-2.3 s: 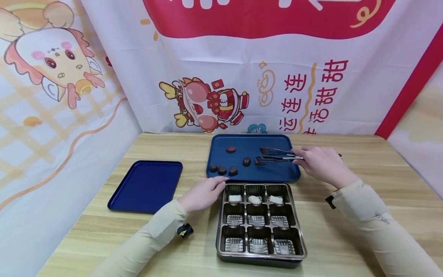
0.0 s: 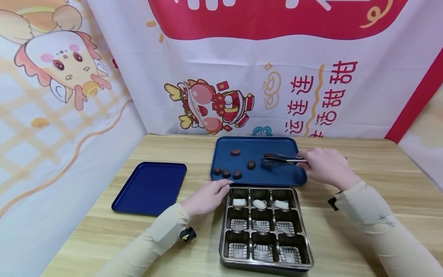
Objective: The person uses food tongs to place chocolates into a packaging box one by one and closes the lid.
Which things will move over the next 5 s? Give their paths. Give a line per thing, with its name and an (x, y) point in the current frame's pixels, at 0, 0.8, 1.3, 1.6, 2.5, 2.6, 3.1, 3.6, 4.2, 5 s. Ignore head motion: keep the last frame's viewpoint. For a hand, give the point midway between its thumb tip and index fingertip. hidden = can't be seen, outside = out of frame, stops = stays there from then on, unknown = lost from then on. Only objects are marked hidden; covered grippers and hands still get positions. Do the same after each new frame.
metal food tongs: (299, 159) (300, 154) (301, 156) (296, 164) (280, 196) (280, 196) (276, 201) (272, 207) (272, 209) (285, 193)
rectangular striped chocolate: (267, 162) (266, 156) (261, 157) (252, 166) (238, 207) (238, 208) (237, 213) (236, 218) (238, 221) (238, 223)
right hand: (296, 165) (298, 155) (300, 157) (294, 165) (278, 194) (278, 196) (274, 203) (272, 208) (270, 209) (282, 192)

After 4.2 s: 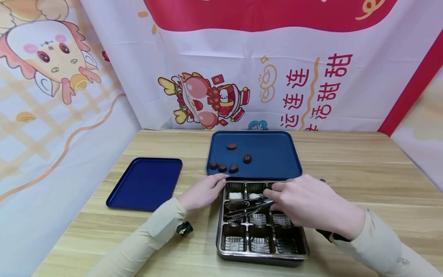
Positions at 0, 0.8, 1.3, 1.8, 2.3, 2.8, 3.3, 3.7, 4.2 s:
metal food tongs: (267, 202) (280, 186) (287, 163) (282, 136) (266, 133) (252, 136) stops
right hand: (266, 202) (277, 185) (283, 165) (275, 137) (264, 135) (250, 140) stops

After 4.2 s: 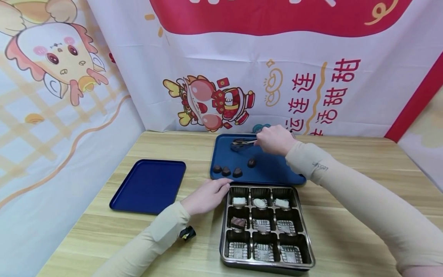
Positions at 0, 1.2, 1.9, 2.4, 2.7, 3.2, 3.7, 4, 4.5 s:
metal food tongs: (257, 141) (259, 143) (272, 141) (282, 144) (289, 149) (307, 169) (315, 194) (310, 205) (304, 211)
oval striped chocolate: (235, 145) (235, 146) (242, 143) (248, 144) (250, 148) (259, 170) (261, 197) (260, 209) (261, 218)
right hand: (255, 145) (257, 148) (272, 145) (281, 150) (286, 155) (305, 175) (316, 202) (311, 210) (304, 213)

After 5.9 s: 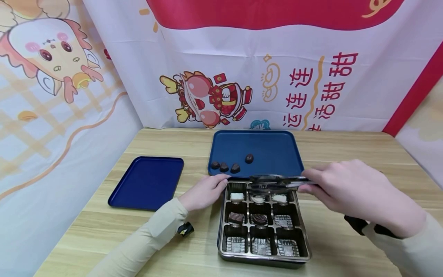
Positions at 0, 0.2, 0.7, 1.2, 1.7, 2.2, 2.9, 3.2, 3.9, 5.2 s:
metal food tongs: (302, 183) (299, 169) (287, 144) (280, 148) (273, 148) (270, 149) (278, 151) (287, 152) (295, 156) (343, 196)
round dark chocolate: (249, 158) (249, 158) (249, 158) (249, 158) (245, 156) (242, 153) (247, 154) (252, 154) (260, 158) (282, 198)
right hand: (304, 190) (301, 176) (287, 151) (280, 153) (272, 152) (269, 153) (276, 156) (285, 156) (293, 160) (338, 200)

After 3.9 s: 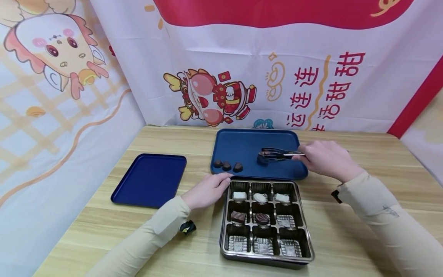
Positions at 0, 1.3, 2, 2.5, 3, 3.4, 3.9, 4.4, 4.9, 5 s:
metal food tongs: (298, 155) (347, 197) (340, 208) (338, 208) (333, 205) (332, 188) (319, 167) (286, 153) (264, 153) (263, 153)
round dark chocolate: (263, 157) (285, 198) (282, 213) (283, 216) (284, 219) stops
right hand: (297, 160) (341, 201) (335, 214) (336, 215) (332, 213) (328, 196) (318, 176) (283, 157) (264, 156) (262, 156)

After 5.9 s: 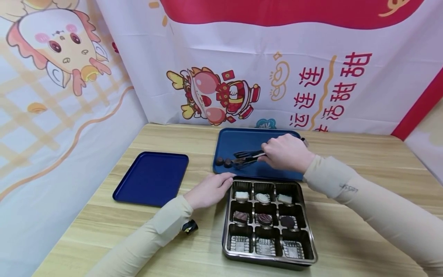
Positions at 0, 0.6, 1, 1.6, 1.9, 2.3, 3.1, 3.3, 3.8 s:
metal food tongs: (264, 154) (264, 155) (266, 155) (273, 154) (279, 154) (286, 153) (307, 161) (306, 170) (296, 198)
domed dark chocolate: (239, 163) (238, 162) (240, 162) (244, 160) (247, 158) (250, 155) (260, 161) (256, 173) (244, 206)
right hand: (262, 159) (263, 160) (265, 161) (272, 158) (276, 158) (284, 158) (303, 169) (299, 175) (294, 205)

